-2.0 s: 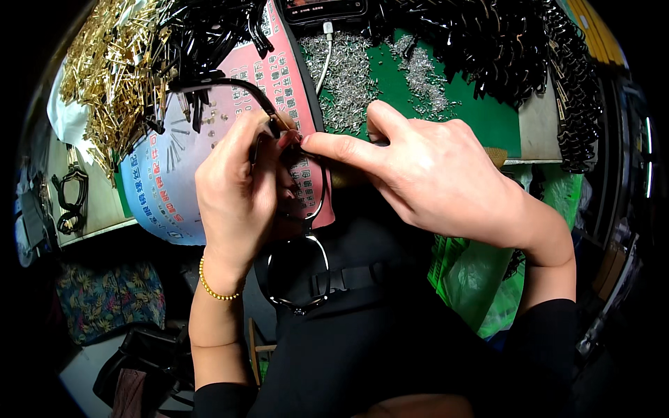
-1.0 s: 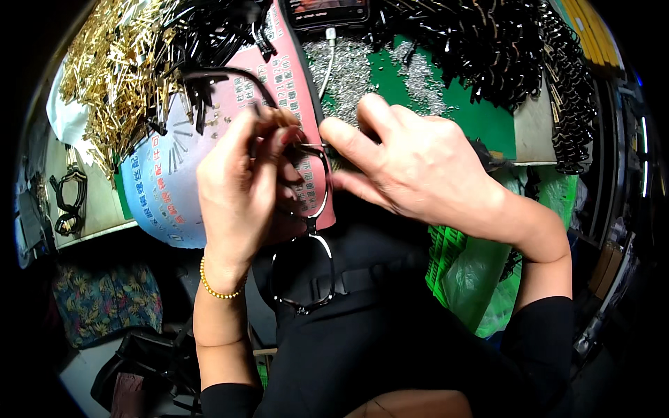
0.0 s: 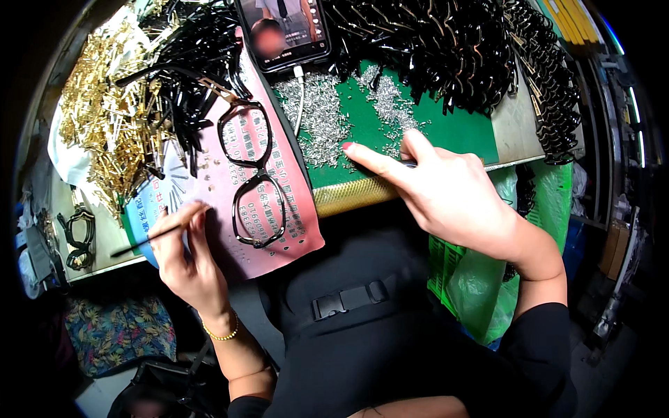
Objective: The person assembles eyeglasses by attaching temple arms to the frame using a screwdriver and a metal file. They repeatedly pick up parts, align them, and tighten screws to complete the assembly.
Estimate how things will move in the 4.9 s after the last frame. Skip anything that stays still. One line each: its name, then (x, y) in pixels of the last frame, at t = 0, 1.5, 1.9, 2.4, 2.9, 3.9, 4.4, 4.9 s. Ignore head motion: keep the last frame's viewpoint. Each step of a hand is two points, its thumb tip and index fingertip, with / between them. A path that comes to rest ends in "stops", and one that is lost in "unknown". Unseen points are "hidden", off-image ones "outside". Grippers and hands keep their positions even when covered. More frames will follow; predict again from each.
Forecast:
black eyeglass frame: (259, 170) (246, 147) (244, 147) (244, 148) (72, 240) outside hidden hidden
black and gold temple arm: (159, 234) (229, 253) (241, 277) (239, 279) hidden hidden hidden hidden
black electric screwdriver: (410, 164) (442, 180) (443, 172) (425, 166) (378, 198) (532, 154) (533, 147) (521, 146)
small stack of black eyeglasses: (78, 235) (78, 235) (78, 235) (78, 235) (78, 235) outside outside hidden
left hand: (191, 218)/(193, 207) (260, 228)/(252, 225) (260, 232)/(254, 231) (256, 225)/(253, 221) (94, 215)/(88, 221) outside outside (488, 79)/(482, 43)
right hand: (404, 182)/(353, 151) (338, 223)/(287, 210) (335, 220)/(284, 208) (317, 212)/(285, 195) (370, 198)/(348, 176) (531, 128)/(521, 126) (533, 121)/(524, 125) (506, 129)/(498, 123)

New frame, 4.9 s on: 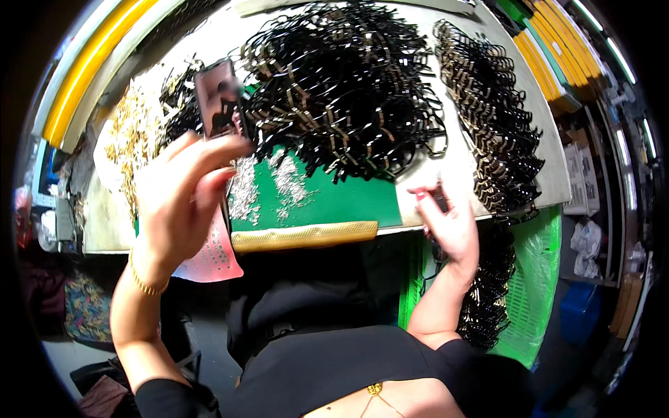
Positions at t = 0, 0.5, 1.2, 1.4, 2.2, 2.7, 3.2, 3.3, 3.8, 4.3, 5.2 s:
black electric screwdriver: (440, 207) (363, 182) (367, 280) (327, 297) (254, 280) (280, 292) (273, 265) (303, 241) (304, 226) (292, 221) (273, 274)
black curved temple tip: hidden hidden (357, 219) (307, 257) (224, 262) (250, 275) (255, 274) (254, 258) (257, 175) (240, 191) (256, 202)
gold metal temple piece: hidden hidden hidden hidden (214, 262) (237, 273) (240, 273) (240, 264) (247, 216) (227, 226) (239, 230)
left hand: (242, 165)/(247, 143) (139, 228)/(148, 223) (158, 207)/(156, 201) (187, 215)/(188, 212) (206, 266)/(226, 249) (224, 274)/(245, 264) (232, 272)/(239, 267) (225, 261)/(232, 257) (246, 221)/(253, 215) (228, 230)/(239, 225) (240, 235)/(235, 218)
right hand: (418, 192)/(414, 186) (354, 179)/(360, 167) (350, 243)/(355, 229) (304, 272)/(312, 268) (228, 273)/(239, 270) (258, 288)/(268, 282) (251, 262)/(277, 251) (280, 241)/(296, 225) (315, 234)/(298, 212) (296, 233)/(281, 211) (242, 242)/(253, 230)

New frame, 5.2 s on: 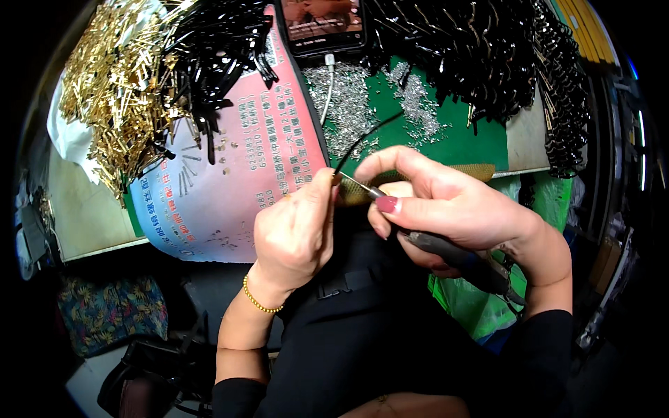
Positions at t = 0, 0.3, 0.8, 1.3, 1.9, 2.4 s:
black electric screwdriver: (444, 249) (354, 172) (245, 89) (401, 165) (448, 211) (453, 192)
black curved temple tip: (363, 137) (288, 127) (151, 127) (188, 137) (229, 150) (359, 252)
black curved temple tip: hidden hidden hidden (338, 151) (393, 158) (432, 165)
left hand: (331, 189)/(329, 164) (254, 189)/(246, 160) (168, 135)/(171, 121) (122, 93)/(119, 99) (232, 166)/(220, 162) (364, 223)/(373, 202)
right hand: (386, 208)/(364, 181) (351, 183)/(333, 137) (265, 110)/(263, 81) (354, 195)/(361, 192) (408, 227)/(411, 218) (414, 166)/(415, 164)

